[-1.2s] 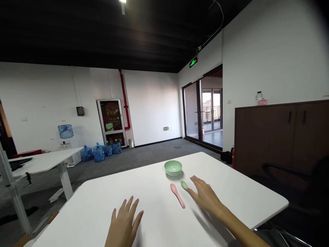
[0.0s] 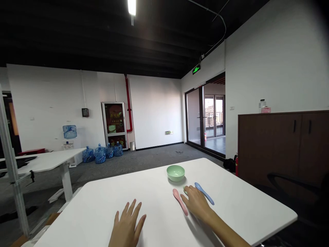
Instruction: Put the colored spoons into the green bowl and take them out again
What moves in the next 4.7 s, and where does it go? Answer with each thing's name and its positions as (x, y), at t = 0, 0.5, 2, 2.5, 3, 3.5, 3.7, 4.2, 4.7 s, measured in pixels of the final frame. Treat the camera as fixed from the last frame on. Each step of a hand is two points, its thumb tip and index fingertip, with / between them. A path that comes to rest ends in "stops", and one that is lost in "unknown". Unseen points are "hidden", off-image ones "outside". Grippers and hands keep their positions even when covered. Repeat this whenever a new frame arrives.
pink plastic spoon: (180, 202) (177, 198) hidden (177, 176) (177, 176) (177, 176) (177, 176) (174, 175) (173, 169)
left hand: (140, 217)/(141, 204) (138, 218)/(139, 205) (133, 218)/(135, 205) stops
right hand: (183, 192)/(186, 198) (184, 203)/(182, 206) unknown

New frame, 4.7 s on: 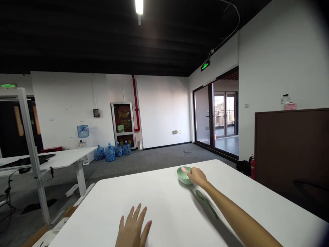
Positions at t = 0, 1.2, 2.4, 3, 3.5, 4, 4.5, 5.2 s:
pink plastic spoon: (186, 171) (201, 203) (208, 207) stops
green plastic spoon: (207, 203) (207, 203) (192, 194) (181, 205) (182, 205) (184, 212) stops
right hand: (188, 172)/(191, 176) (208, 209)/(198, 201) (197, 199)/(197, 201) (190, 213)/(186, 214) (187, 211)/(186, 215) (196, 202)/(196, 191) (202, 203)/(202, 192) (200, 197)/(203, 201)

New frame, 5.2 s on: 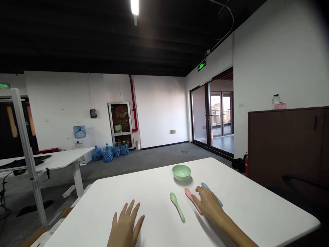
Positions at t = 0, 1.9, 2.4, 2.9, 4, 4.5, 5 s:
pink plastic spoon: (193, 200) (181, 174) (181, 175) (184, 175) (184, 175) (181, 174) (180, 171)
right hand: (192, 192)/(195, 196) (180, 175)/(186, 172) (181, 173)/(186, 172) (185, 179)/(185, 175) (188, 189)/(188, 186) (182, 174)/(184, 172) (180, 171)/(184, 171)

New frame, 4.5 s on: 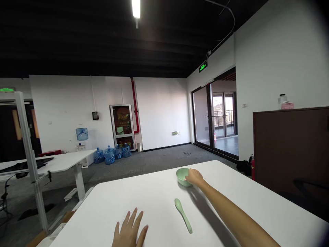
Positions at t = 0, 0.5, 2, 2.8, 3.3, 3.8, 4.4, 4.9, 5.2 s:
pink plastic spoon: (186, 178) (185, 175) (222, 195) (223, 196) (229, 200) stops
blue plastic spoon: (221, 201) (221, 201) (221, 201) (221, 201) (215, 195) (205, 197) (200, 203) (202, 203) (209, 209)
right hand: (187, 179)/(189, 176) (185, 175)/(189, 175) (227, 197)/(230, 207) (224, 192)/(230, 205) (224, 202)/(215, 190) (212, 201)/(213, 208) (207, 205)/(206, 210) (207, 206)/(207, 211) (203, 198)/(205, 203)

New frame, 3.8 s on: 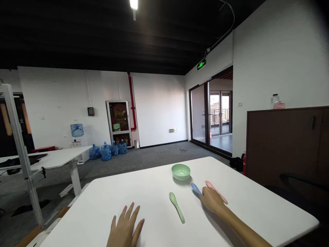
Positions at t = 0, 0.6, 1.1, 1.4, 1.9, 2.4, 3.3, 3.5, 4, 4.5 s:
pink plastic spoon: (216, 192) (216, 192) (216, 192) (216, 192) (216, 192) (216, 192) (215, 189) (215, 188) (199, 185) (183, 199)
blue plastic spoon: (197, 190) (192, 195) (193, 194) (199, 200) stops
right hand: (204, 194)/(205, 200) (199, 197)/(198, 202) (199, 199)/(199, 204) (195, 192)/(198, 196) (197, 199)/(197, 188) (198, 202)/(199, 191) (220, 189)/(219, 194) (222, 194)/(220, 196) (203, 190)/(204, 196) (188, 201)/(188, 205)

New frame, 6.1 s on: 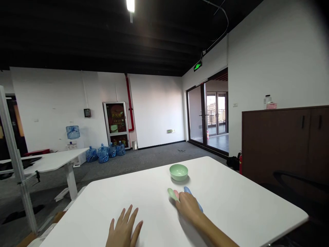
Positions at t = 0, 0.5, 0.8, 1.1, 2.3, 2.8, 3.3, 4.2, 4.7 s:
green plastic spoon: (174, 196) (202, 184) stops
right hand: (179, 200)/(179, 202) (208, 187)/(208, 191) (211, 190)/(210, 193) (211, 191)/(210, 194) (199, 188)/(200, 183) (194, 203)/(194, 190) stops

